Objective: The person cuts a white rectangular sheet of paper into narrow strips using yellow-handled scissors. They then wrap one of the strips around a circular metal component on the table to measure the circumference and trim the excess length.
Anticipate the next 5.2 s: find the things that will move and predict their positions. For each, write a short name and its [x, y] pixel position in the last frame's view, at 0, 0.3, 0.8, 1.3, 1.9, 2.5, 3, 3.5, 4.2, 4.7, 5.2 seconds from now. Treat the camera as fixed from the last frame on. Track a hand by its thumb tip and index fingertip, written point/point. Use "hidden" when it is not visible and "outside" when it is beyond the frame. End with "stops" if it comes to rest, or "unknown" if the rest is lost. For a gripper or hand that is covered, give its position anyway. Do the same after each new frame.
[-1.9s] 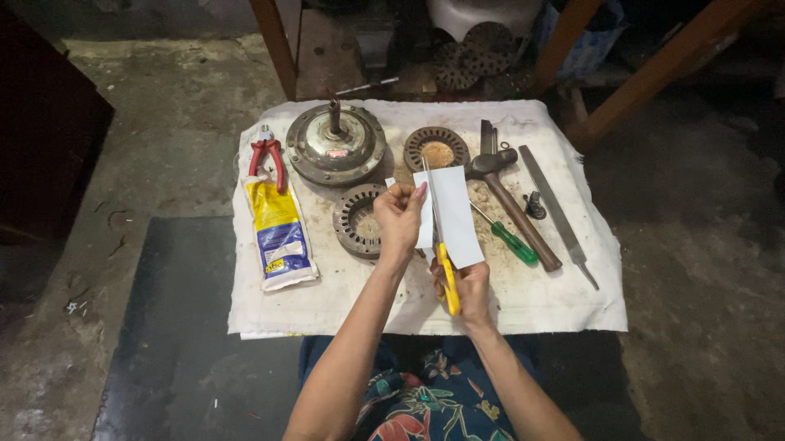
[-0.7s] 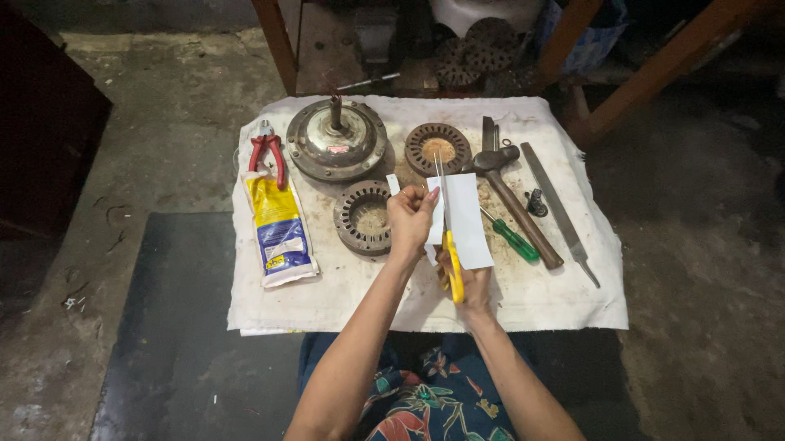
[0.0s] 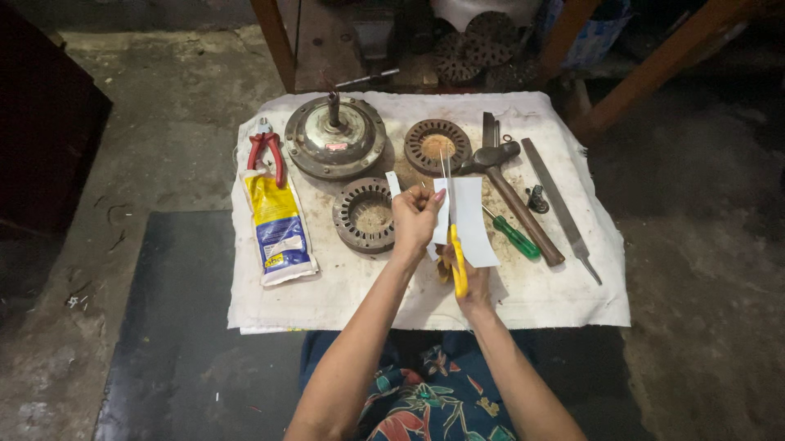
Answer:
yellow-handled scissors: [453, 228] [451, 227] [453, 224] [454, 224] [454, 223] [449, 225] [454, 225] [460, 215] [454, 213] [458, 203] [458, 203]
white rectangular paper sheet: [469, 223] [468, 222] [470, 224] [472, 226] [474, 223] hidden hidden [483, 212] [502, 213] [511, 216] [511, 216]
narrow white paper strip: hidden hidden hidden hidden [442, 214] [439, 221] [439, 232] [418, 231] [409, 238] [424, 227] [451, 224]
left hand: [442, 192]/[439, 201] [442, 193]/[440, 200] [444, 195]/[442, 204] [447, 196]/[441, 208] [446, 193]/[444, 202] [437, 186]/[438, 200] [444, 194]/[444, 206] [411, 188]/[424, 197] [411, 194]/[415, 203] [419, 189]/[422, 195] [392, 205]/[386, 196]
right hand: [450, 247]/[449, 240] [446, 247]/[449, 240] [447, 246]/[451, 237] [451, 249]/[451, 241] [450, 240]/[450, 249] [452, 256]/[452, 247] [454, 254]/[457, 247] [453, 233]/[470, 229] [464, 241]/[474, 224] [428, 242]/[429, 240] [448, 240]/[453, 244]

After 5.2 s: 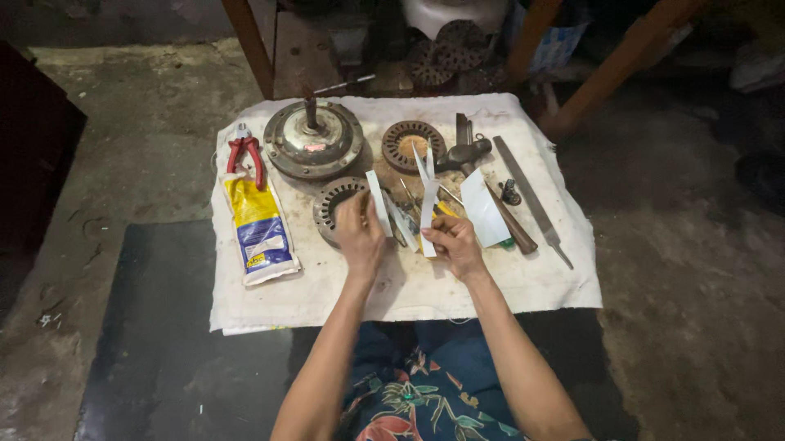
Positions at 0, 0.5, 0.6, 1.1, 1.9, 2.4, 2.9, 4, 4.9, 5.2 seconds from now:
narrow white paper strip: [428, 216] [428, 216] [427, 215] [425, 215] [423, 215] [421, 208] [419, 201] [404, 198] stops
narrow white paper strip: [379, 202] [379, 202] [375, 200] [374, 200] [373, 207] [385, 196] [392, 189] [395, 173] [398, 175] [401, 176]
left hand: [371, 199]/[365, 190] [383, 217]/[369, 198] [391, 219]/[365, 201] [381, 216]/[371, 211] [389, 226]/[372, 211] [389, 223]/[372, 211] [388, 222]/[376, 220] [393, 190]/[395, 192] [398, 192]/[398, 194] [400, 191]/[393, 204]
right hand: [425, 232]/[430, 234] [433, 226]/[433, 234] [432, 226]/[434, 235] [428, 226]/[429, 235] [426, 228]/[429, 235] [423, 222]/[423, 221] [417, 213]/[420, 215] [405, 212]/[408, 210] stops

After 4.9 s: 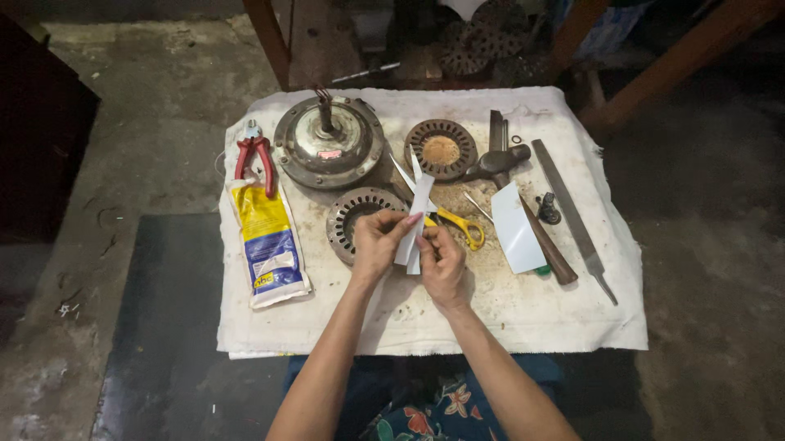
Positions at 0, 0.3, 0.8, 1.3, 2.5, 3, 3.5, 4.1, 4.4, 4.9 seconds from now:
left hand: [414, 218]/[415, 219] [417, 218]/[408, 232] [417, 226]/[414, 227] [416, 230]/[414, 231] [422, 234]/[415, 235] [424, 237]/[417, 235] [423, 238]/[419, 233] [423, 242]/[417, 233] stops
right hand: [418, 239]/[419, 238] [421, 237]/[420, 237] [423, 235]/[420, 233] [436, 202]/[426, 197] [432, 208]/[428, 209] stops

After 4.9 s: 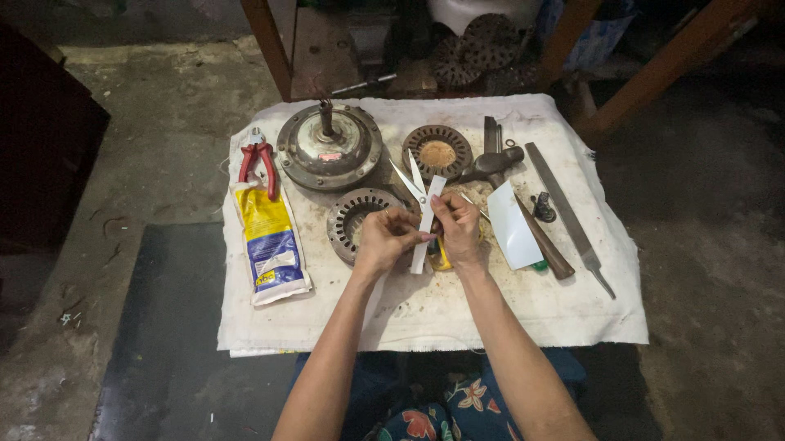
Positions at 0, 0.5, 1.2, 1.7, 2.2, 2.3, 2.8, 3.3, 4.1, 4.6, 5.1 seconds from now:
yellow-handled scissors: [426, 207] [426, 207] [426, 207] [426, 207] [423, 210] [425, 209] [425, 214] [431, 221] [423, 243] [416, 245] [415, 246]
narrow white paper strip: [426, 224] [418, 237] [419, 241] [413, 240] [411, 239] [410, 238] [409, 236] [408, 236] [405, 237] [400, 239] [398, 239]
narrow white paper strip: [426, 224] [418, 237] [419, 241] [413, 240] [411, 239] [410, 238] [409, 236] [408, 236] [403, 237] stops
left hand: [429, 238]/[419, 224] [409, 200]/[412, 198] [412, 202]/[413, 206] [407, 200]/[407, 208] [404, 200]/[405, 206] [404, 199]/[405, 207] [402, 199]/[403, 204] stops
right hand: [435, 199]/[431, 208] [419, 210]/[418, 218] [415, 213]/[412, 220] [422, 215]/[423, 212] [435, 254]/[454, 217] [436, 251]/[450, 217] [442, 250]/[453, 219] [437, 246]/[452, 226] [422, 271]/[434, 246] [418, 270]/[425, 248] [421, 270]/[424, 250]

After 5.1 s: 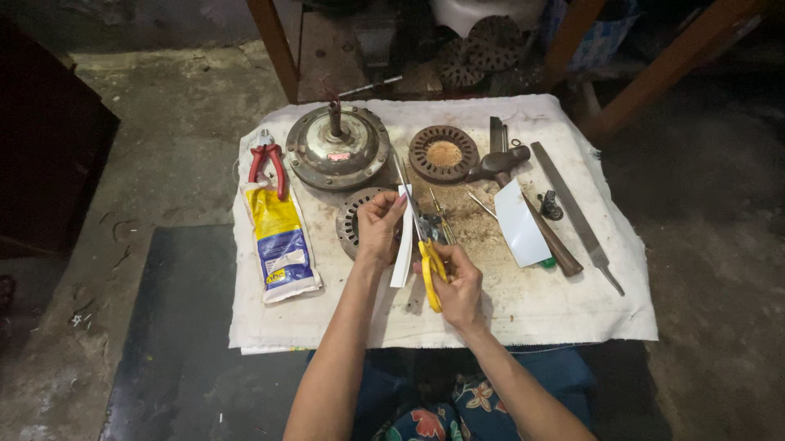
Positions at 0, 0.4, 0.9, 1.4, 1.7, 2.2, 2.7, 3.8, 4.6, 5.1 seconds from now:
yellow-handled scissors: [422, 241] [421, 244] [421, 242] [420, 244] [421, 244] [421, 243] [422, 242] [423, 240] [442, 224] [447, 224]
narrow white paper strip: [405, 236] [406, 238] [404, 240] [406, 241] [404, 242] [405, 244] [406, 245] [407, 247] [414, 248] [432, 242]
narrow white paper strip: [404, 236] [405, 238] [402, 240] [405, 241] [404, 242] [405, 244] [406, 245] [407, 247] [414, 248] [432, 242]
left hand: [404, 200]/[404, 200] [404, 201]/[404, 201] [406, 203]/[407, 202] [407, 204]/[408, 203] [408, 205]/[409, 205] [410, 207]/[410, 205] [412, 209]/[411, 207] [413, 210]/[413, 208] stops
right hand: [428, 266]/[430, 247] [414, 274]/[430, 252] [410, 271]/[429, 250] [418, 269]/[429, 251] [422, 269]/[429, 249] [416, 266]/[430, 249] [418, 264]/[433, 247] [421, 264]/[434, 248] [437, 240]/[448, 231] [455, 246]/[463, 233]

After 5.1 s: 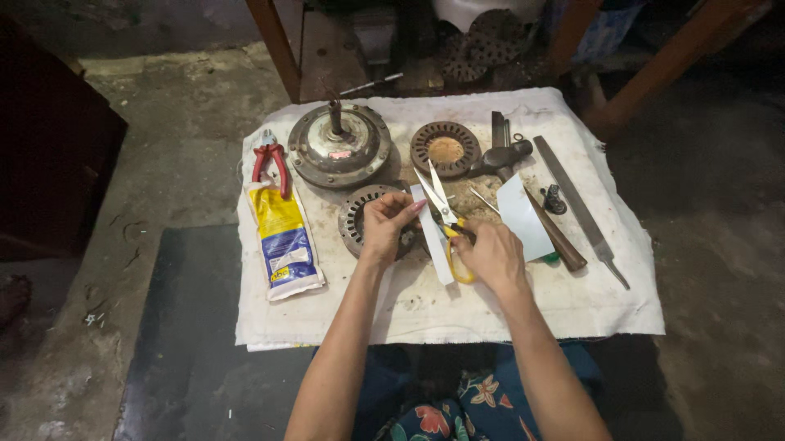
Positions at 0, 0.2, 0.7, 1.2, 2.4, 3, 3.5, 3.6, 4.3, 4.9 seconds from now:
narrow white paper strip: [433, 236] [437, 232] [421, 233] [423, 232] [462, 211] [462, 200] [438, 229] [437, 230] [440, 227] [443, 234]
left hand: [419, 205]/[417, 203] [417, 202]/[415, 203] [419, 201]/[416, 198] [421, 204]/[416, 195] [440, 223]/[435, 212] [430, 216]/[429, 208] [430, 219]/[431, 212] [429, 220]/[432, 214] [427, 230]/[430, 208] [430, 227]/[431, 215]
right hand: [456, 241]/[464, 227] [461, 239]/[467, 221] [457, 256]/[469, 228] [468, 241]/[481, 234] [455, 212]/[453, 219] [444, 228]/[451, 225] [440, 238]/[440, 214] [441, 234]/[442, 212] [443, 236]/[447, 220] [439, 235]/[446, 225]

